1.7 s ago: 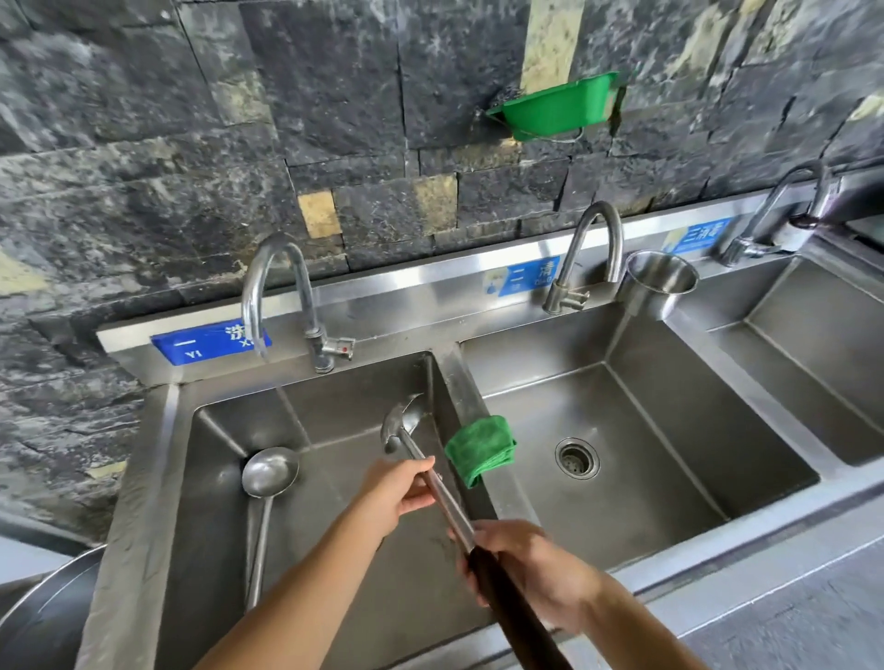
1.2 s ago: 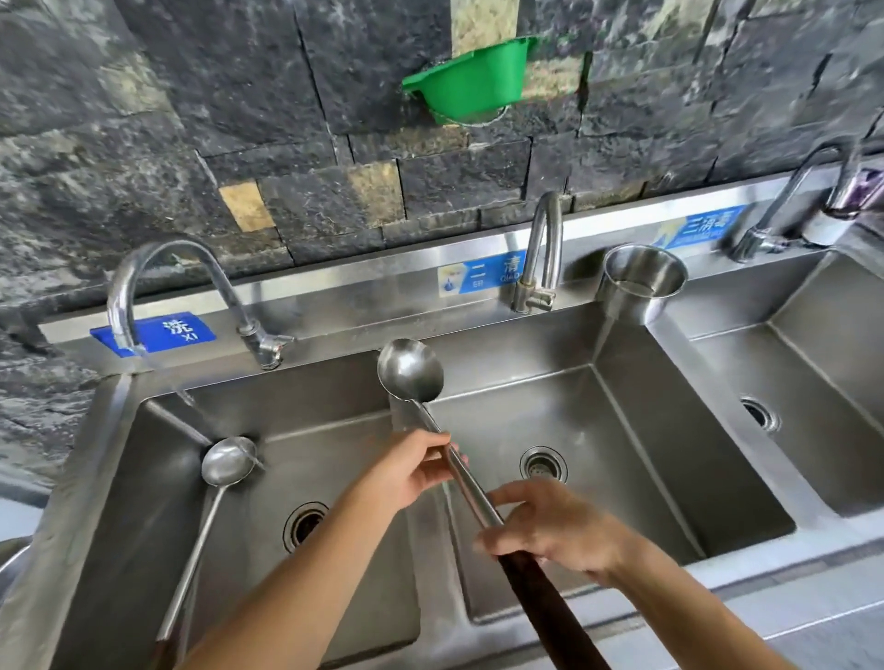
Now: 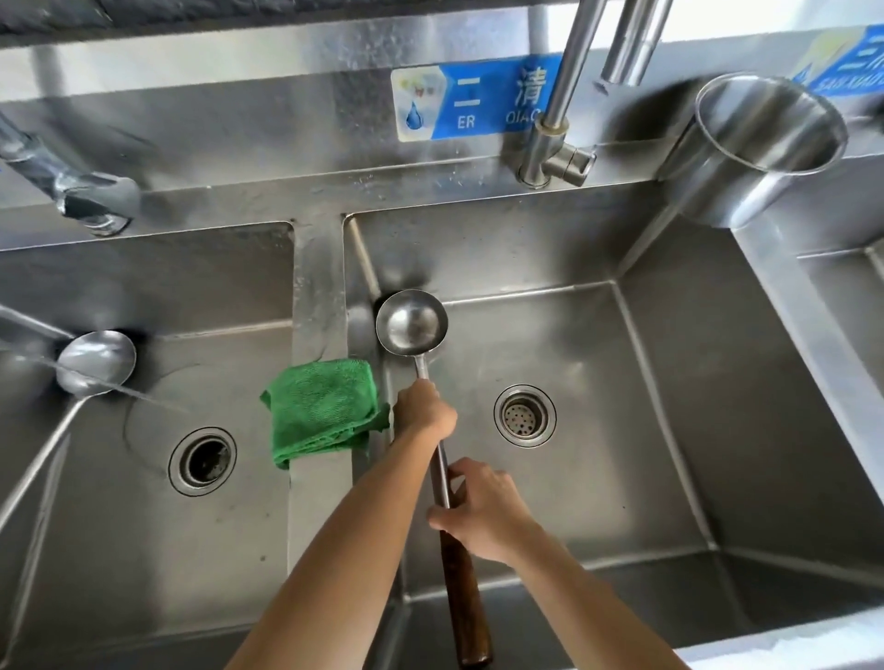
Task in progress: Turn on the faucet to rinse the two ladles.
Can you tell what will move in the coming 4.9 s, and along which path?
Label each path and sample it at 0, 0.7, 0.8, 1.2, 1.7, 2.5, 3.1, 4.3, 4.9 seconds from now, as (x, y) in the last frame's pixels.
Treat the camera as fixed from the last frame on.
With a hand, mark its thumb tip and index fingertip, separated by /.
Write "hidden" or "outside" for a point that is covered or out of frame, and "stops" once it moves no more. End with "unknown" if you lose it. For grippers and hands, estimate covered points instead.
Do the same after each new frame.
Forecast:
steel ladle with dark wooden handle: (442, 477) (416, 468) stops
steel ladle with light wooden handle: (30, 474) (30, 474) (30, 474) (30, 474) (21, 497) outside outside outside outside
left hand: (432, 414)/(430, 401) (413, 330)/(422, 330) (334, 328)/(345, 316) outside (20, 502)/(23, 502) outside outside outside outside
right hand: (426, 518)/(439, 478) (409, 394)/(411, 378) (350, 379)/(347, 353) (116, 448)/(142, 414) (16, 529)/(46, 509) outside outside outside outside

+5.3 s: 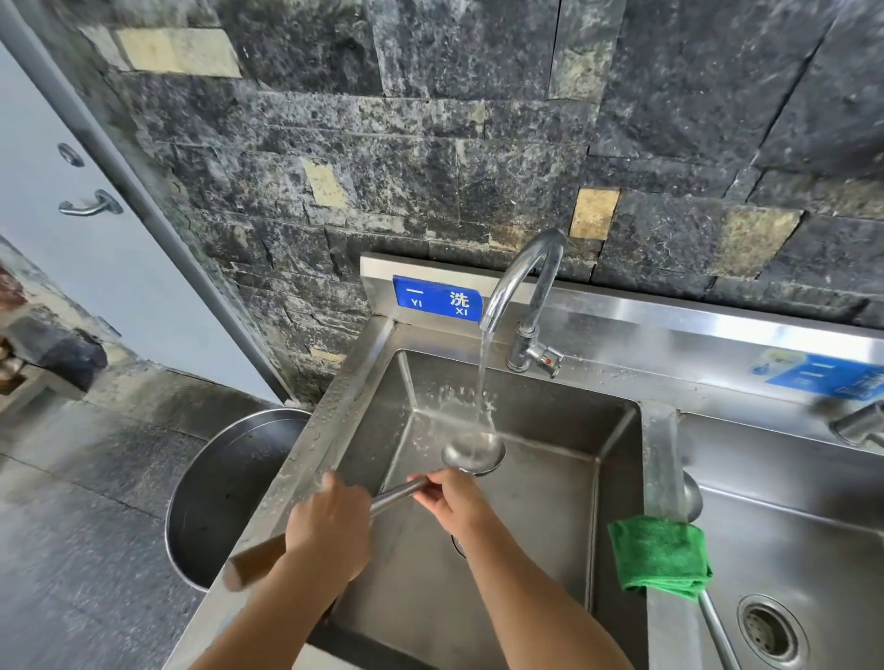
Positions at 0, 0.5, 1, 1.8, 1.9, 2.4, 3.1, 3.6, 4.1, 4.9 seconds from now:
steel ladle with light wooden handle: (370, 506) (375, 479) (364, 486) (350, 438) (352, 427) (417, 419) (421, 413) (502, 414) (621, 430) (443, 409)
left hand: (358, 524)/(362, 500) (356, 491)/(365, 468) (370, 492)/(382, 471) (366, 435)/(359, 445) (368, 423)/(356, 435) (419, 416)/(416, 416) (416, 408)/(413, 413) (464, 409)/(456, 413) (484, 433)/(481, 422) (442, 413)/(441, 410)
right hand: (428, 485)/(429, 473) (439, 465)/(444, 445) (411, 466)/(417, 459) (468, 463)/(481, 454) (508, 468)/(519, 458) (569, 448)/(576, 433) (525, 423)/(511, 411) (588, 429)/(585, 423) (726, 437)/(714, 434) (521, 427)/(527, 429)

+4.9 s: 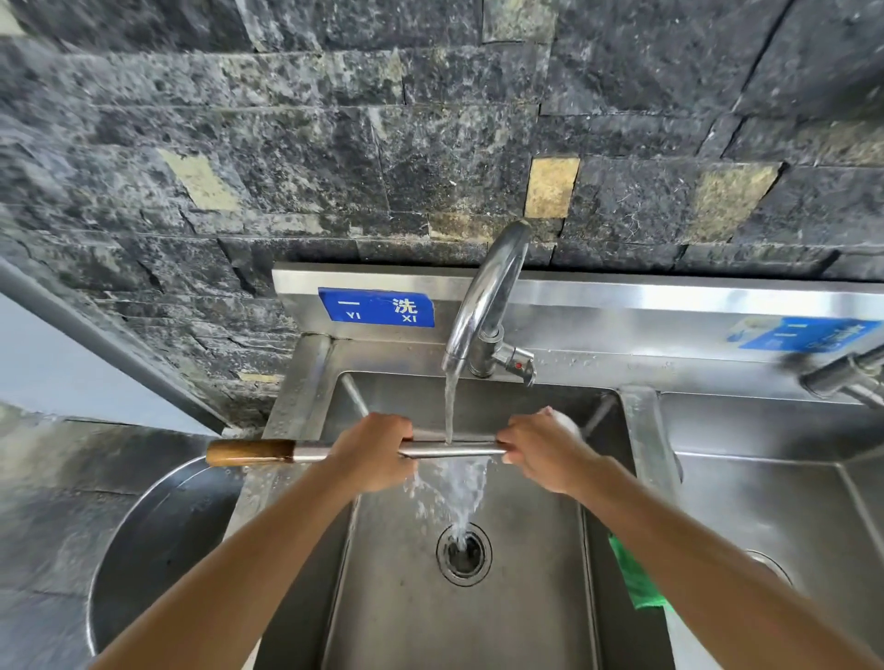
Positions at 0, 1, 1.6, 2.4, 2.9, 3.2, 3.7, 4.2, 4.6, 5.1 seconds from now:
steel ladle with light wooden handle: (407, 449) (359, 566) (467, 607) (422, 572) (379, 540) (378, 538) (367, 565) (387, 566) (401, 576) (483, 553)
left hand: (407, 457)/(405, 452) (363, 571)/(353, 593) (465, 550)/(473, 555) (436, 563)/(443, 569) (391, 536)/(386, 545) (385, 538)/(386, 539) (383, 565)/(390, 540) (392, 601)/(396, 553) (413, 604)/(418, 567) (501, 550)/(494, 559)
right hand: (502, 452)/(508, 450) (452, 533)/(454, 501) (459, 618)/(463, 633) (515, 478)/(523, 491) (507, 397)/(510, 406) (488, 391)/(504, 400) (488, 422)/(507, 395) (512, 432)/(534, 432) (574, 447)/(583, 452) (622, 422)/(609, 431)

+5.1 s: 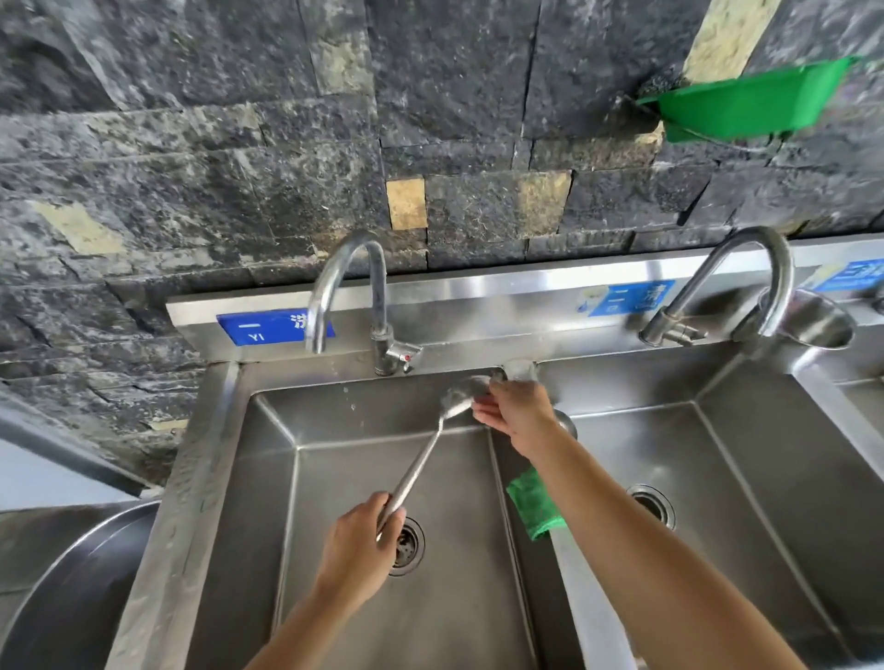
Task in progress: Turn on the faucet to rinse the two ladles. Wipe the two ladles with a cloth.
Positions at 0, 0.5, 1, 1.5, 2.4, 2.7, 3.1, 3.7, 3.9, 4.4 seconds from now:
steel ladle with light wooden handle: (388, 514) (426, 564) (428, 576) (416, 554) (414, 550) (403, 540) (409, 548) (380, 548) (383, 534) (406, 525)
green cloth: (535, 503) (551, 497) (563, 463) (460, 431) (418, 453) (447, 390) (448, 420) (511, 371) (506, 384) (467, 414)
left hand: (401, 506)/(397, 515) (444, 536)/(449, 556) (443, 557)/(444, 571) (424, 555)/(419, 573) (419, 559)/(414, 571) (412, 547)/(421, 551) (415, 558)/(421, 549) (396, 568)/(392, 543) (397, 529)/(395, 527) (414, 524)/(416, 535)
right hand: (491, 384)/(484, 394) (546, 471)/(555, 484) (565, 440)/(566, 450) (434, 466)/(430, 427) (410, 440)/(413, 455) (461, 371)/(451, 369) (440, 464)/(433, 424) (537, 360)/(513, 349) (520, 371)/(503, 355) (455, 443)/(450, 403)

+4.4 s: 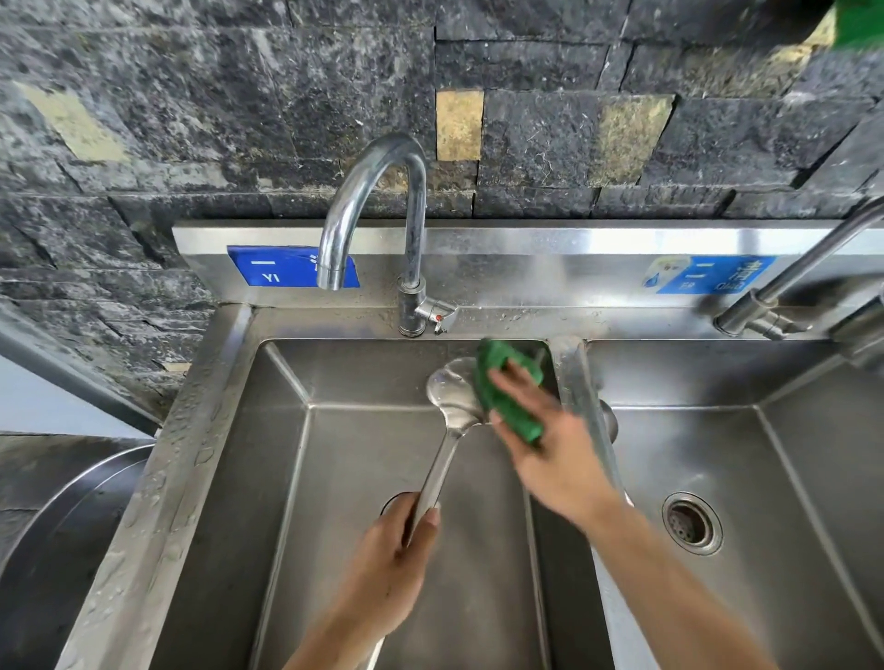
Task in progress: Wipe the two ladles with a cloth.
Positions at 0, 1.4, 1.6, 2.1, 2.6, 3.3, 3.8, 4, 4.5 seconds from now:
steel ladle with light wooden handle: (421, 511) (413, 502) (408, 501) (401, 501) (401, 508) (438, 509) (462, 499) (476, 472) (500, 461)
green cloth: (507, 387) (463, 393) (500, 392) (484, 398) (504, 397) (484, 483) (485, 441) (515, 382) (526, 362)
left hand: (431, 512)/(432, 525) (423, 514)/(426, 507) (419, 528)/(424, 494) (414, 505)/(419, 499) (412, 526)/(425, 502) (457, 497)/(468, 512) (481, 496)/(488, 520) (458, 504)/(471, 529) (487, 482)/(506, 518)
right hand: (490, 420)/(489, 370) (425, 420)/(404, 398) (453, 331)/(429, 328) (402, 429)/(393, 409) (485, 327)/(456, 334) (474, 397)/(455, 425) (483, 360)/(478, 390) (517, 302)/(509, 332) (526, 270)/(518, 304)

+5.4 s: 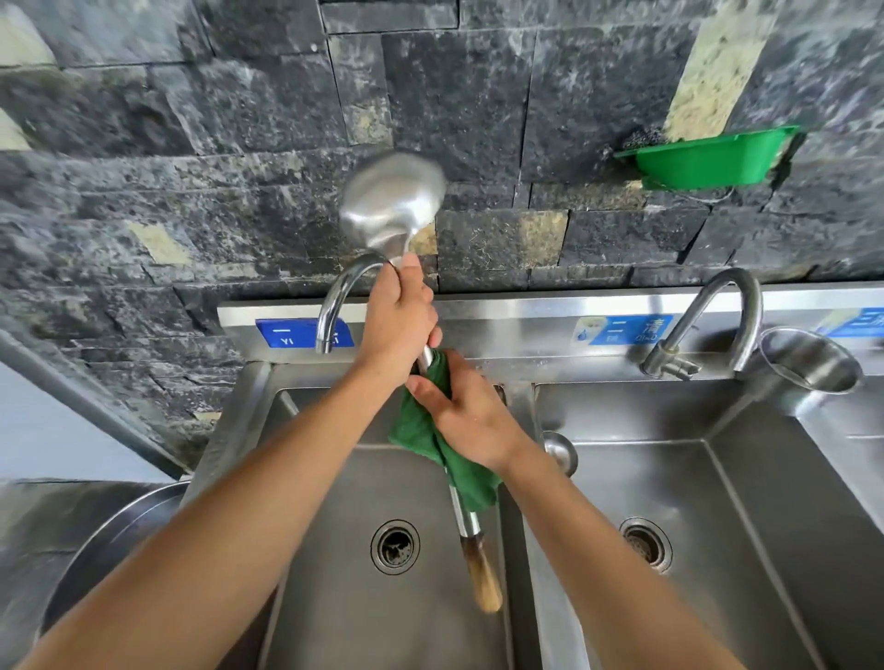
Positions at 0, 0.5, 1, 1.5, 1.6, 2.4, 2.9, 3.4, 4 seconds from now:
steel ladle with light wooden handle: (431, 380) (379, 363) (409, 357) (374, 363) (353, 339) (586, 510) (734, 555) (709, 543) (681, 540)
green cloth: (442, 435) (495, 566) (533, 537) (541, 586) (587, 638) (652, 609) (787, 644) (749, 617) (711, 602)
left hand: (411, 255)/(421, 283) (290, 201)/(308, 217) (331, 215)/(345, 239) (281, 214)/(296, 237) (266, 201)/(284, 221) (519, 335)/(541, 344) (689, 507)/(686, 506) (686, 521)/(675, 518) (664, 523)/(654, 516)
right hand: (410, 376)/(423, 371) (458, 530)/(479, 507) (440, 457)/(456, 436) (506, 614)/(520, 548) outside/(569, 612) (579, 533)/(566, 536) (734, 588)/(755, 607) (705, 568)/(725, 584) (676, 562)/(696, 576)

